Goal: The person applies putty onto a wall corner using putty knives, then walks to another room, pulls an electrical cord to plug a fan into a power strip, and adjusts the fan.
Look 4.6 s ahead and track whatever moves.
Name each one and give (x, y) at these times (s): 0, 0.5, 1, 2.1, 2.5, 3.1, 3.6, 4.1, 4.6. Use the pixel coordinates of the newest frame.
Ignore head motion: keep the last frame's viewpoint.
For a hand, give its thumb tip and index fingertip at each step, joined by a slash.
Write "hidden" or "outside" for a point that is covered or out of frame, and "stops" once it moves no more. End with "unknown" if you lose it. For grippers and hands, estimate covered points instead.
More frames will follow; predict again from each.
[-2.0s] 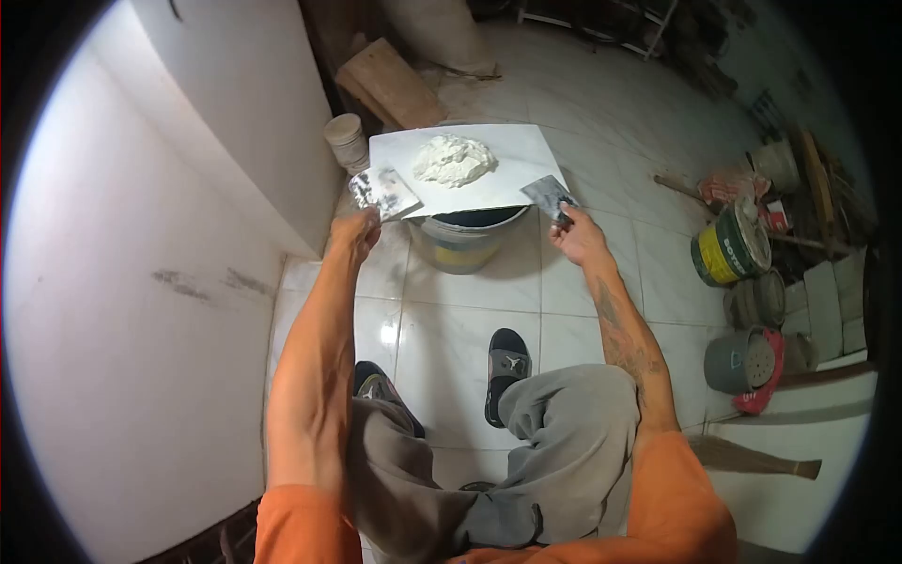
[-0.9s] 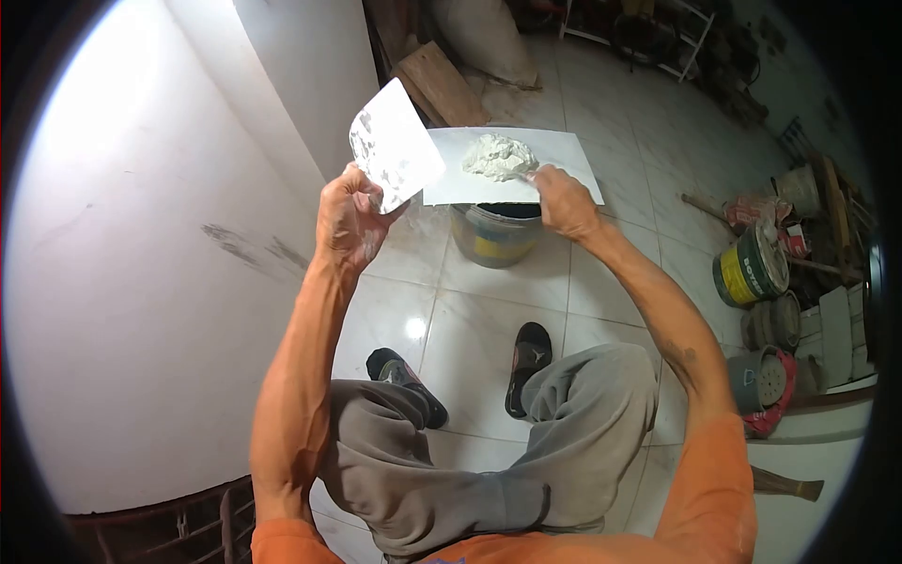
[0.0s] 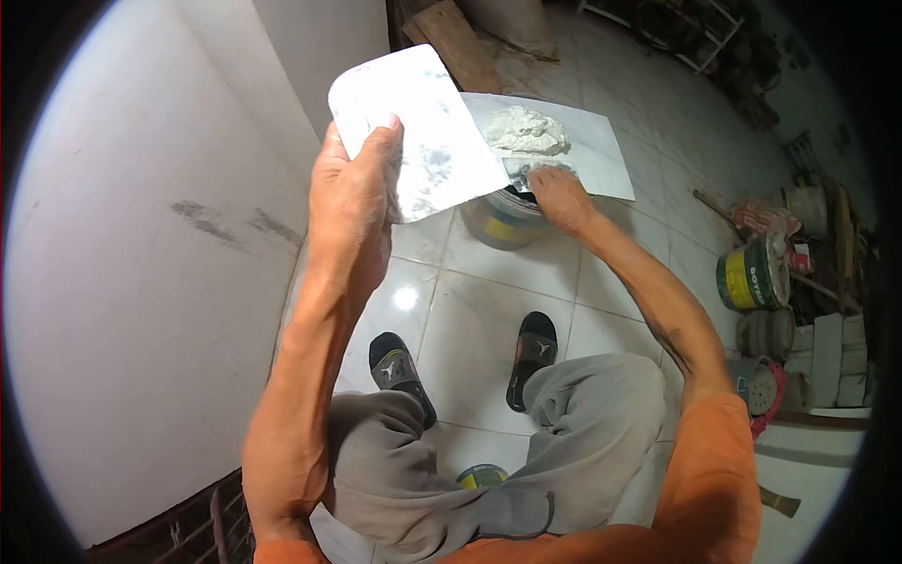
wide putty knife with rounded corner: (419, 134) (452, 147) (440, 157) (479, 144) (483, 131) (456, 148) (462, 155) (481, 156) (492, 140)
dark rectangular metal putty knife: (531, 173) (532, 164) (538, 166) (551, 194) (574, 184) (532, 174) (565, 174) (583, 97) (555, 179)
left hand: (390, 121)/(388, 106) (431, 132)/(431, 121) (426, 137)/(419, 131) (467, 129)/(484, 126) (447, 114)/(466, 106) (421, 129)/(435, 125) (430, 133)/(442, 129) (451, 140)/(462, 140) (470, 129)/(498, 129)
right hand: (543, 185)/(538, 179) (554, 177)/(547, 169) (560, 167)/(550, 158) (574, 210)/(553, 180) (610, 203)/(587, 176) (556, 185)/(540, 169) (587, 171)/(577, 164) (597, 104)/(598, 118) (578, 199)/(553, 174)

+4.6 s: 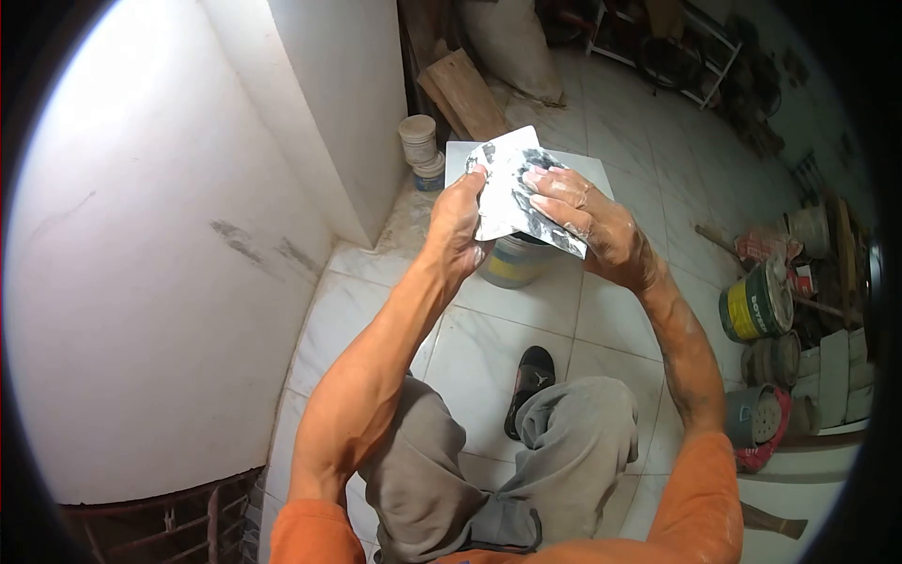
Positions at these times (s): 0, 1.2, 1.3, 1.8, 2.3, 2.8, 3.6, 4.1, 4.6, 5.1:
wide putty knife with rounded corner: (500, 176) (471, 175) (469, 175) (459, 180) (452, 179) (459, 182) (453, 176) (449, 176) (443, 178) (442, 188)
dark rectangular metal putty knife: (547, 204) (547, 197) (550, 203) (532, 195) (533, 213) (575, 112) (556, 188) (515, 197) (524, 197) (548, 180)
right hand: (567, 221)/(543, 199) (575, 211)/(565, 202) (582, 217)/(571, 210) (547, 195)/(536, 185) (557, 214)/(550, 208) (600, 150)/(599, 136) (585, 207)/(564, 187) (521, 210)/(517, 206) (544, 201)/(538, 194) (565, 179)/(567, 183)

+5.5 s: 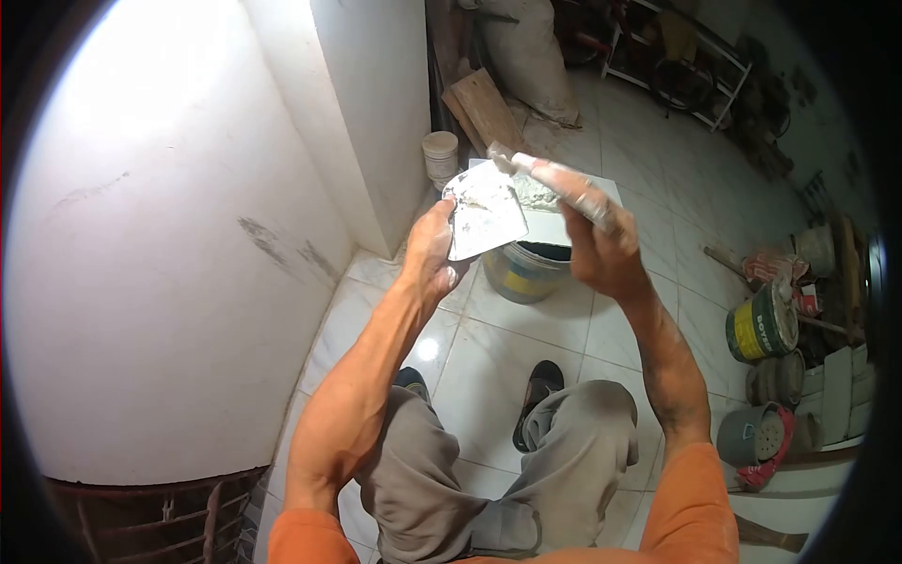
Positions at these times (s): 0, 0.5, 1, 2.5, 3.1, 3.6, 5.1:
wide putty knife with rounded corner: (485, 210) (480, 201) (512, 221) (492, 216) (517, 192) (571, 256) (474, 260)
dark rectangular metal putty knife: (552, 183) (577, 215) (578, 163) (554, 225) (569, 273) (587, 283) (614, 231)
left hand: (452, 195)/(473, 196) (444, 190)/(466, 188) (482, 204)/(508, 203) (455, 198)/(482, 198) (493, 215)/(492, 193) (541, 297)/(555, 251) (436, 251)/(462, 242)
right hand: (561, 213)/(549, 174) (595, 232)/(585, 210) (602, 149)/(578, 148) (579, 245)/(558, 215) (605, 262)/(592, 261) (618, 264)/(597, 241) (624, 277)/(616, 260)

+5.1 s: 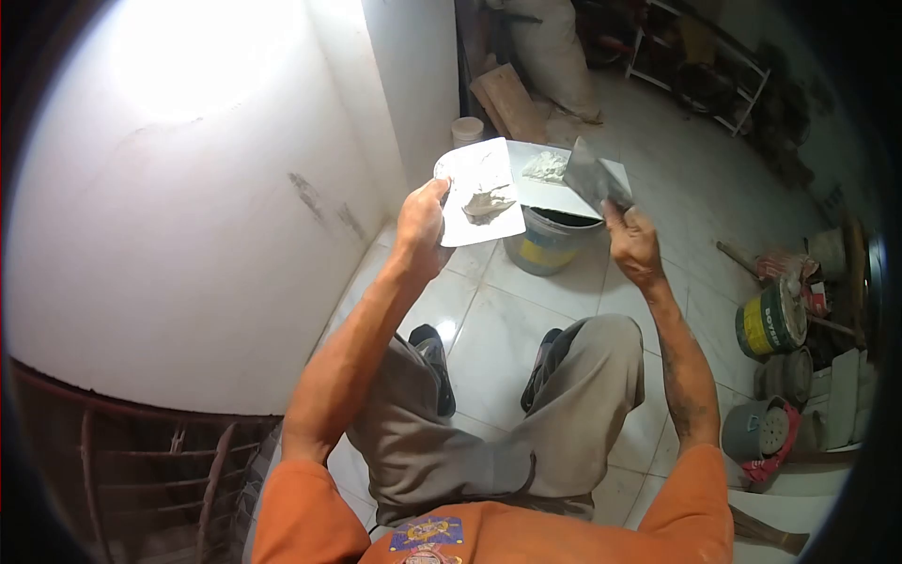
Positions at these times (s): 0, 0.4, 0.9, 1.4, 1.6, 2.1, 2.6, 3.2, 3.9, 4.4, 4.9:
wide putty knife with rounded corner: (478, 192) (430, 288) (284, 335) (240, 410) (259, 419) (204, 346) (226, 294) (265, 248) (274, 243) (270, 258) (254, 270)
dark rectangular metal putty knife: (596, 178) (532, 324) (388, 296) (308, 353) (277, 418) (332, 222) (264, 206) (295, 180) (361, 215) (379, 231) (338, 201)
left hand: (448, 181)/(470, 179) (402, 277)/(437, 261) (251, 333)/(275, 309) (213, 412)/(229, 392) (240, 407)/(258, 389) (176, 356)/(189, 336) (201, 294)/(214, 282) (246, 243)/(255, 237) (248, 230)/(259, 231) (246, 246)/(249, 241) (233, 259)/(232, 255)
right hand: (608, 215)/(600, 202) (530, 340)/(527, 318) (423, 303)/(370, 295) (345, 350)/(300, 350) (316, 419)/(267, 425) (347, 219)/(347, 224) (270, 219)/(275, 193) (293, 201)/(303, 177) (355, 224)/(363, 219) (364, 241)/(370, 235) (337, 217)/(344, 198)

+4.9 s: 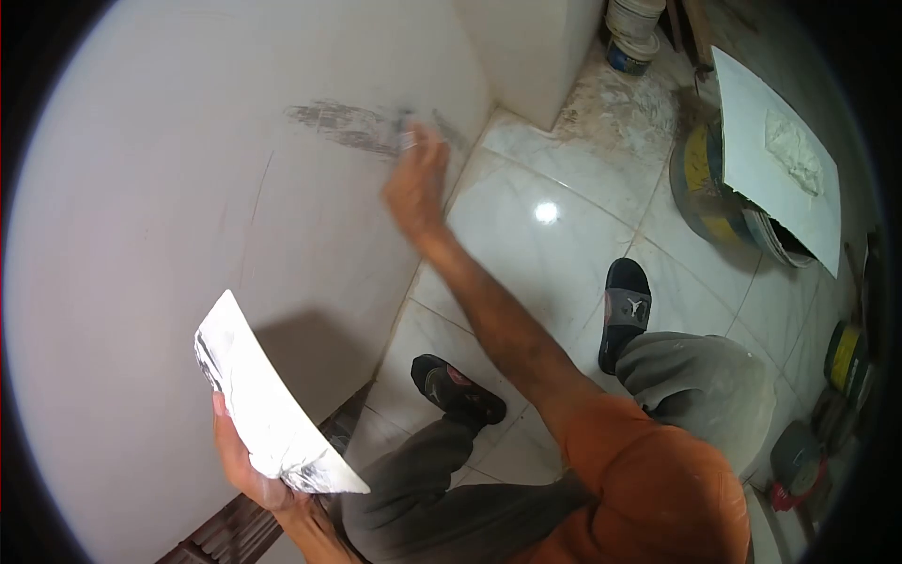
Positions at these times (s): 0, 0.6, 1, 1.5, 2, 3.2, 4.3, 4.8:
wide putty knife with rounded corner: (271, 402) (325, 410) (314, 443) (307, 463) (308, 470) (332, 381) (324, 362) (313, 360)
dark rectangular metal putty knife: (404, 133) (406, 277) outside outside (317, 561) (506, 148) (493, 127) (483, 104)
left hand: (228, 418)/(221, 385) (267, 410)/(300, 382) (258, 436)/(291, 410) (249, 449)/(288, 435) (248, 453)/(286, 439) (268, 354)/(304, 345) (261, 338)/(297, 329) (255, 341)/(292, 329)
right hand: (406, 164)/(416, 126) (458, 303)/(425, 283) outside outside outside (515, 138)/(512, 137) (497, 115)/(493, 112) (490, 87)/(485, 86)

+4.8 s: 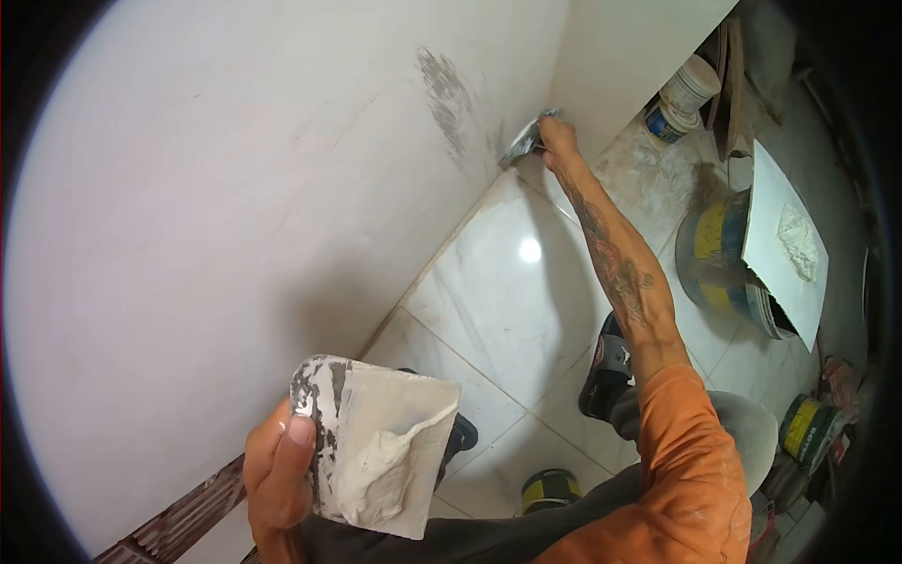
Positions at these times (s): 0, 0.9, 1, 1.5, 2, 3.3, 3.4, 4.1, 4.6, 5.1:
wide putty knife with rounded corner: (374, 444) (337, 445) (338, 455) (358, 523) (362, 486) (374, 441) (372, 449) (369, 481) (359, 467) (370, 488)
dark rectangular metal putty knife: (526, 138) (654, 18) (622, 130) outside outside (499, 187) (500, 184) (504, 109) outside outside
left hand: (297, 421)/(333, 395) (258, 426)/(303, 402) (258, 437)/(300, 411) (302, 518)/(347, 489) (287, 481)/(331, 454) (298, 421)/(326, 383) (294, 429)/(324, 388) (292, 465)/(333, 428) (291, 464)/(330, 429) (319, 485)/(361, 446)
right hand: (539, 123)/(533, 119) (709, 15)/outside (726, 222)/(714, 125) outside (587, 557)/(533, 560) (507, 176)/(502, 172) (507, 169)/(501, 164) (521, 71)/(513, 75) outside outside

